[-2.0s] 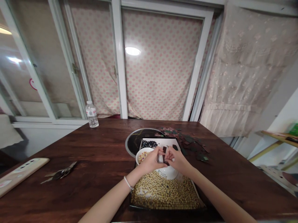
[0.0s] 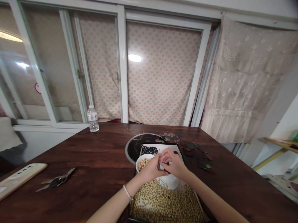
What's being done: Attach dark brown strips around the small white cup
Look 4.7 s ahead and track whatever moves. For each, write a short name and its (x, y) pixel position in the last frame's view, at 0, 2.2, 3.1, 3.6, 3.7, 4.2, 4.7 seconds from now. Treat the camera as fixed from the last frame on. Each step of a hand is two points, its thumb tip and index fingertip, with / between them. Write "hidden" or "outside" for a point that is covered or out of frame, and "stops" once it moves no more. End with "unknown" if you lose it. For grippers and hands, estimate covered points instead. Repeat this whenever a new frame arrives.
left hand: (169, 176)/(166, 160) (168, 174)/(168, 157) (168, 175)/(168, 154) (168, 177)/(168, 156) (169, 177)/(168, 157) (168, 175)/(167, 161) (168, 176)/(166, 158)

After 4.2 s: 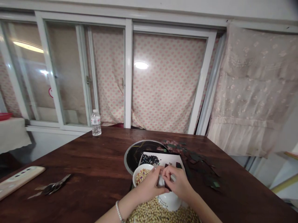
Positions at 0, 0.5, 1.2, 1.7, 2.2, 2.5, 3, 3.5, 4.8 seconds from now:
right hand: (167, 178)/(172, 181) (171, 180)/(173, 181) (174, 180)/(175, 182) (175, 183)/(175, 186) (167, 177)/(171, 182) (173, 194)/(177, 194) (174, 208)/(169, 215) (172, 198)/(174, 201) (174, 208)/(171, 208)

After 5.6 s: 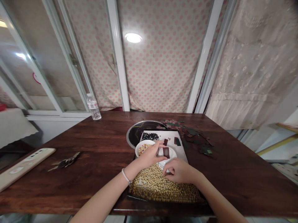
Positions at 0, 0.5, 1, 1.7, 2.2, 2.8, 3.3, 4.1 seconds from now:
left hand: (166, 160)/(166, 145) (166, 160)/(166, 145) (166, 160)/(166, 145) (166, 160)/(166, 145) (166, 161)/(166, 146) (166, 161)/(166, 146) (166, 160)/(166, 146) (165, 159)/(164, 139)
right hand: (168, 176)/(164, 178) (168, 172)/(163, 173) (169, 170)/(165, 175) (168, 159)/(167, 160) (167, 152)/(165, 155) (166, 151)/(164, 153) (166, 152)/(165, 153) (162, 149)/(161, 151)

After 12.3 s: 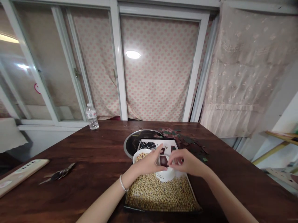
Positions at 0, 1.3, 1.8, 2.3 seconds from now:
right hand: (171, 169)/(167, 170) (167, 160)/(163, 158) (166, 162)/(165, 152) (166, 162)/(167, 158)

